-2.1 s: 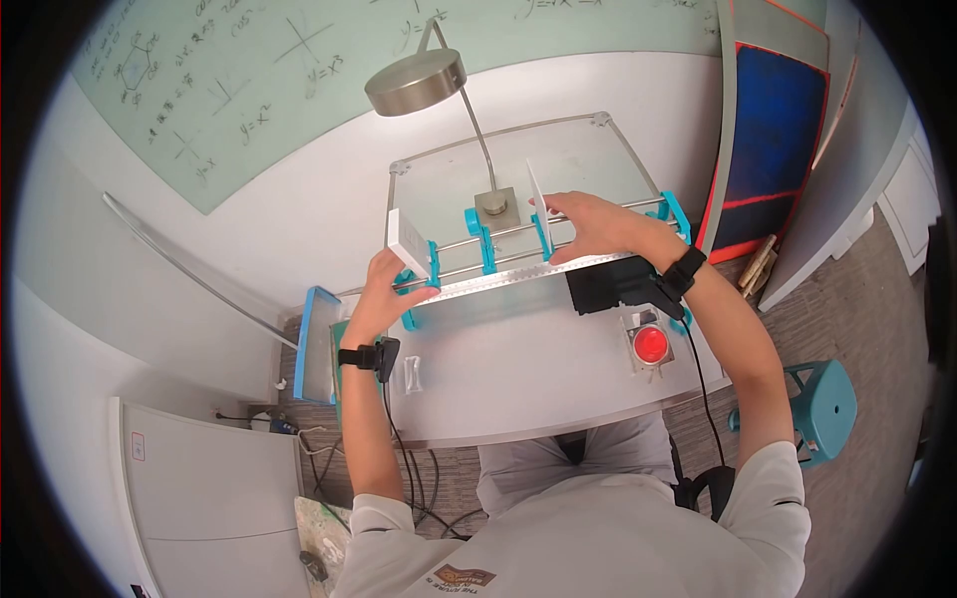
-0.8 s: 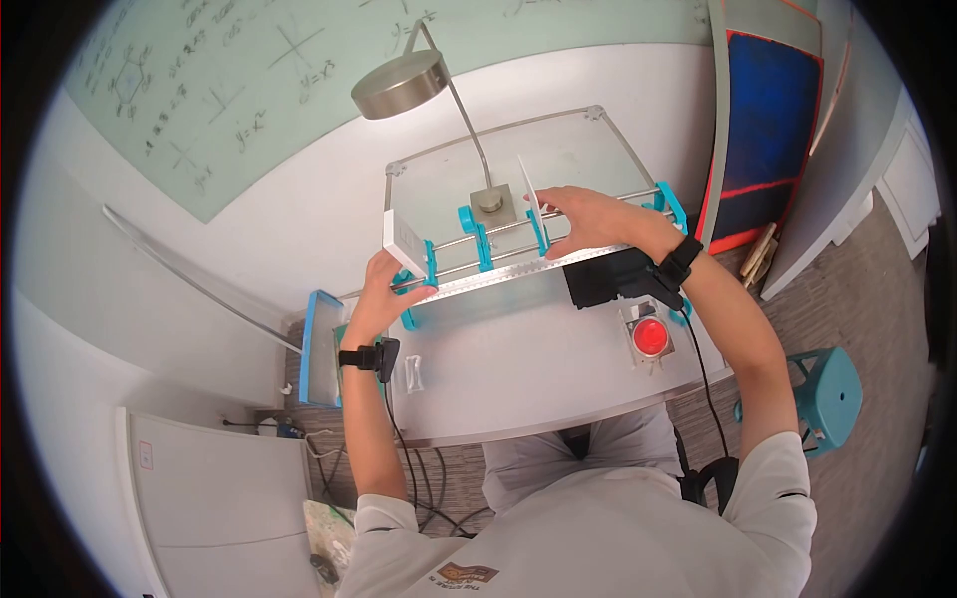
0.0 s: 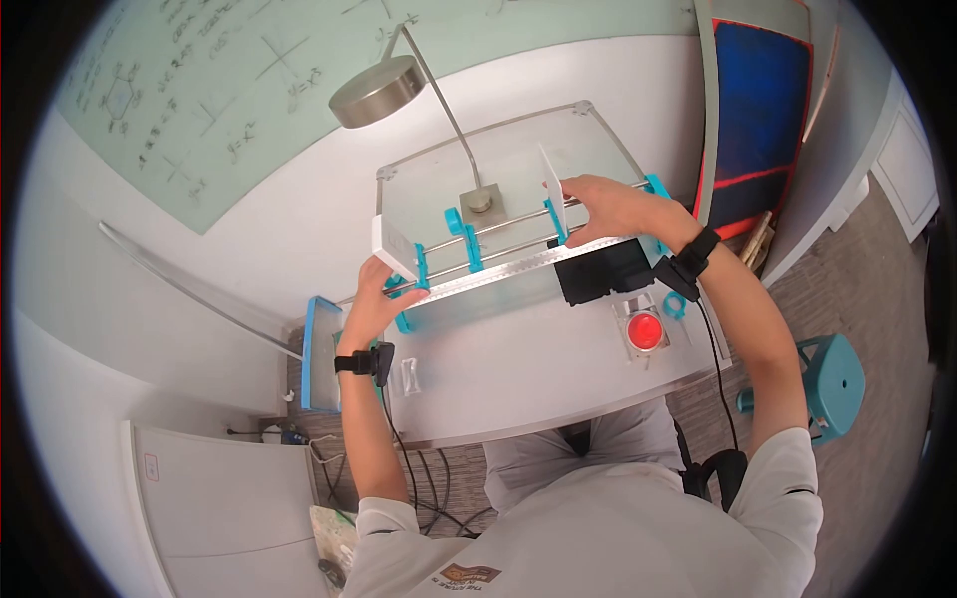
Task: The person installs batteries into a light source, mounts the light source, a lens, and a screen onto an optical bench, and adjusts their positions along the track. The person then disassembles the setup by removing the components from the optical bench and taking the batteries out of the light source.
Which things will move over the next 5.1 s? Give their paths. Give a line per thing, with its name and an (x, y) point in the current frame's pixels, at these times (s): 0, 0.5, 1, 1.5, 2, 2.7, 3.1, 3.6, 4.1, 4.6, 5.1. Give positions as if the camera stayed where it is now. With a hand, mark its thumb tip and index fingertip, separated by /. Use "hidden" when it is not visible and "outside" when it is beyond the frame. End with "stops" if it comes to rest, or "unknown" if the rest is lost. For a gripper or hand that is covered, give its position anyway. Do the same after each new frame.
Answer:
thin white screen on teal slider: (553, 182) (581, 176) (605, 171) stops
teal ring lens on slider: (456, 224) (456, 224) (456, 224) (456, 224) (456, 224) (456, 224) (456, 224) (458, 224) (464, 222) (480, 217) (499, 209)
right hand: (572, 246)/(549, 186) (596, 238)/(577, 185) (619, 234)/(605, 189) (624, 234)/(605, 186) (623, 232)/(601, 177) (637, 224)/(626, 179) (595, 273)/(580, 270) (495, 320)/(489, 307) (503, 324)/(501, 315) (520, 320)/(519, 313) (532, 315)/(533, 306)

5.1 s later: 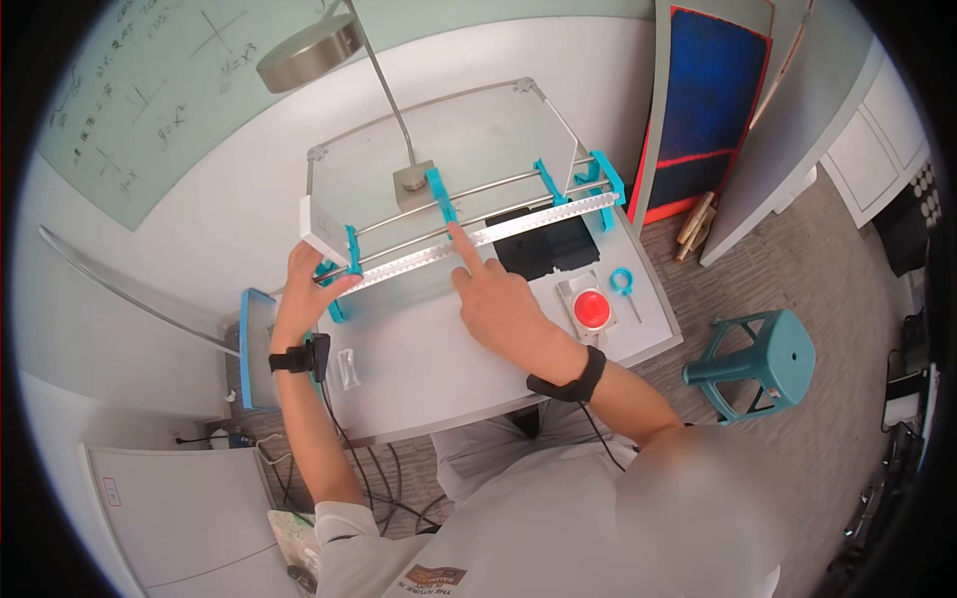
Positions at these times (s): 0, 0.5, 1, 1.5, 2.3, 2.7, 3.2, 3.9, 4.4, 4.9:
teal ring lens on slider: (437, 185) (462, 178) (489, 169) (502, 164) stops
white box light source on teal slider: (325, 232) (325, 232) (325, 232) (325, 232) (325, 232) (325, 232) (325, 232) (325, 230) (339, 224) (359, 217)
right hand: (474, 298)/(474, 288) (494, 293)/(494, 285) (513, 284)/(515, 278) (523, 280)/(525, 274) (531, 280)/(531, 273) (539, 287)/(538, 276) (633, 219)/(627, 177) stops

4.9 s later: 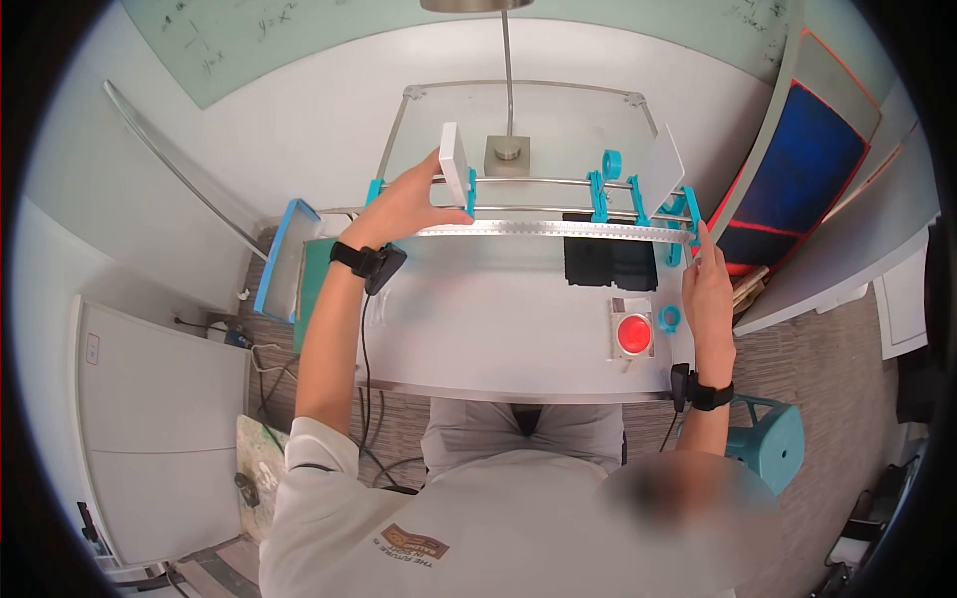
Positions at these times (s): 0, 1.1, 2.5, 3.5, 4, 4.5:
white box light source on teal slider: (453, 164) (499, 162) (535, 162) (516, 163) (481, 161) (453, 164)
left hand: (471, 222)/(456, 148) (511, 222)/(501, 149) (543, 223)/(537, 153) (529, 222)/(522, 156) (497, 221)/(484, 170) (471, 219)/(461, 174)

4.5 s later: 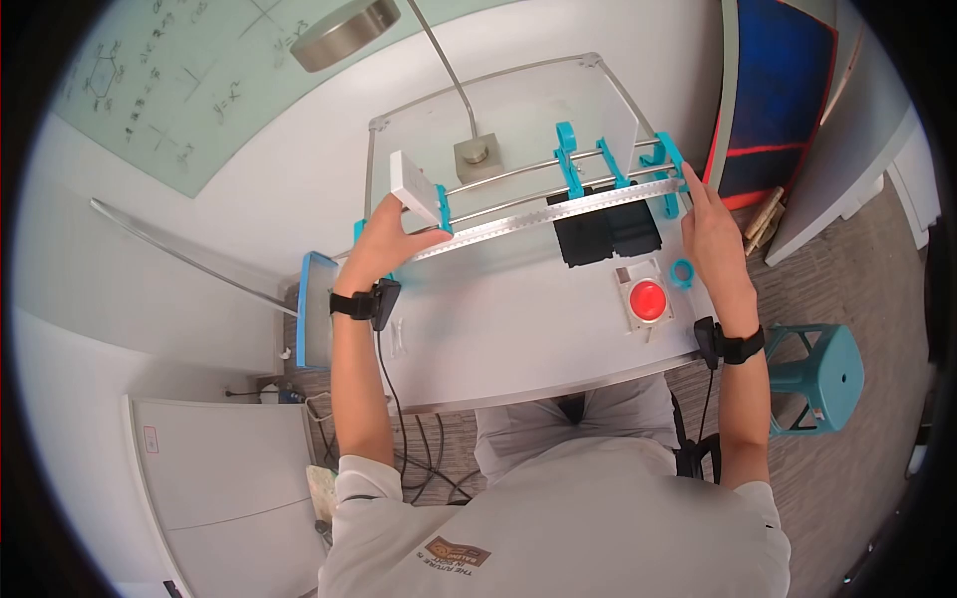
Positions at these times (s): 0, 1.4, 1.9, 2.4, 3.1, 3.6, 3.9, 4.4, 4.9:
teal ring lens on slider: (567, 141) (567, 141) (567, 141) (567, 141) (570, 142) (546, 147) (531, 152) (513, 158) (509, 157)
white box light source on teal slider: (414, 188) (384, 202) stops
left hand: (448, 235)/(427, 194) (416, 245)/(400, 213) (380, 232)/(366, 197) (296, 240)/(319, 262) (278, 272)/(311, 282) stops
right hand: (696, 214)/(690, 165) (696, 213)/(689, 165) (694, 215)/(689, 169) (662, 235)/(657, 226) (592, 245)/(590, 243) (570, 256)/(572, 257) (558, 262)/(560, 262) (545, 267)/(548, 269) (547, 269)/(543, 265)

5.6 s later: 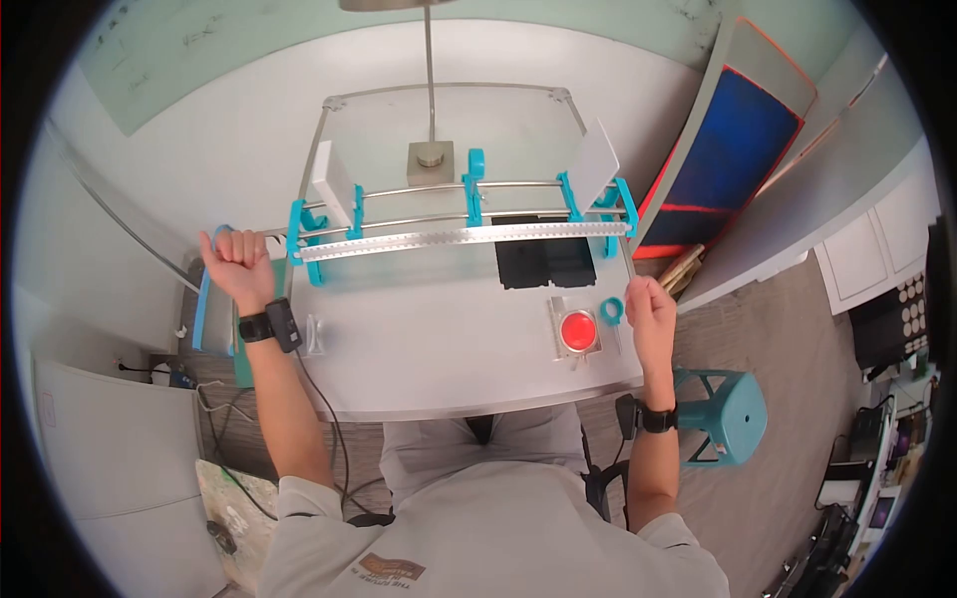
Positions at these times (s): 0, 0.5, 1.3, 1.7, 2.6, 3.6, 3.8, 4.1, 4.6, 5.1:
small red-capped bottle: (577, 330) (577, 330) (577, 330) (577, 330) (577, 330) (458, 344) (419, 343) (426, 340) stops
left hand: (202, 230)/(226, 260) (207, 229)/(218, 264) (223, 226)/(234, 262) (224, 225)/(237, 262) (226, 224)/(236, 264) (216, 229)/(228, 267) (213, 229)/(228, 266) (218, 230)/(231, 266) stops
right hand: (629, 283)/(622, 295) (661, 289)/(655, 315) (634, 294)/(634, 316) (631, 295)/(633, 317) (613, 303)/(618, 316) (465, 353)/(467, 326) (422, 355)/(423, 333) (428, 352)/(431, 327) (429, 354)/(431, 332) (552, 362)/(569, 353)

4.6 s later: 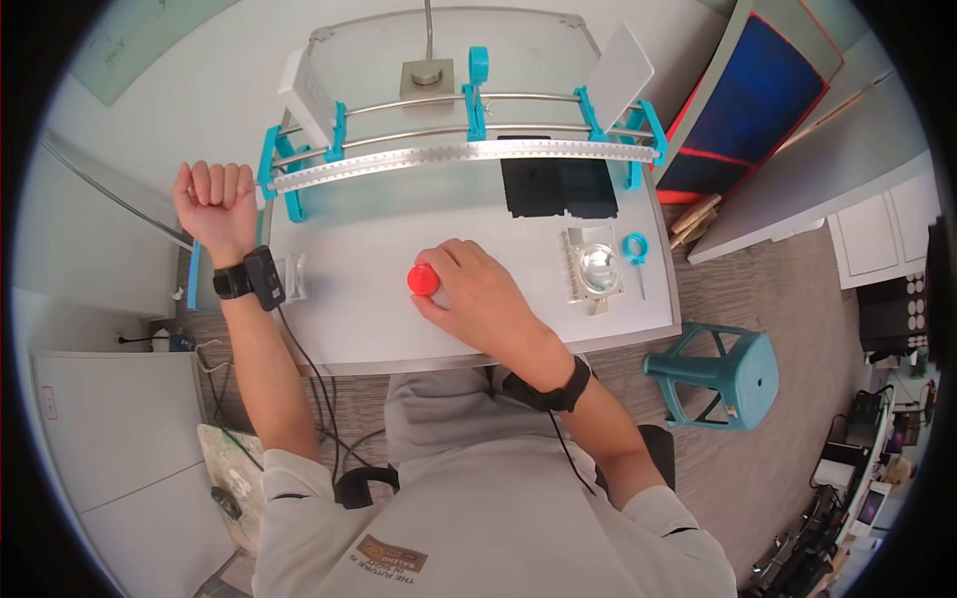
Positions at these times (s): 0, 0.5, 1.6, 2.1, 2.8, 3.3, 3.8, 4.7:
clear acrylic lens block: (594, 263) (594, 263) (582, 281) (593, 265) (585, 261) stops
right hand: (424, 293)/(425, 267) (569, 303)/(589, 293) (620, 316)/(623, 306) (582, 322)/(595, 314) (585, 320)/(598, 309) (586, 317)/(598, 308) (585, 316)/(597, 307) (577, 317)/(603, 313)

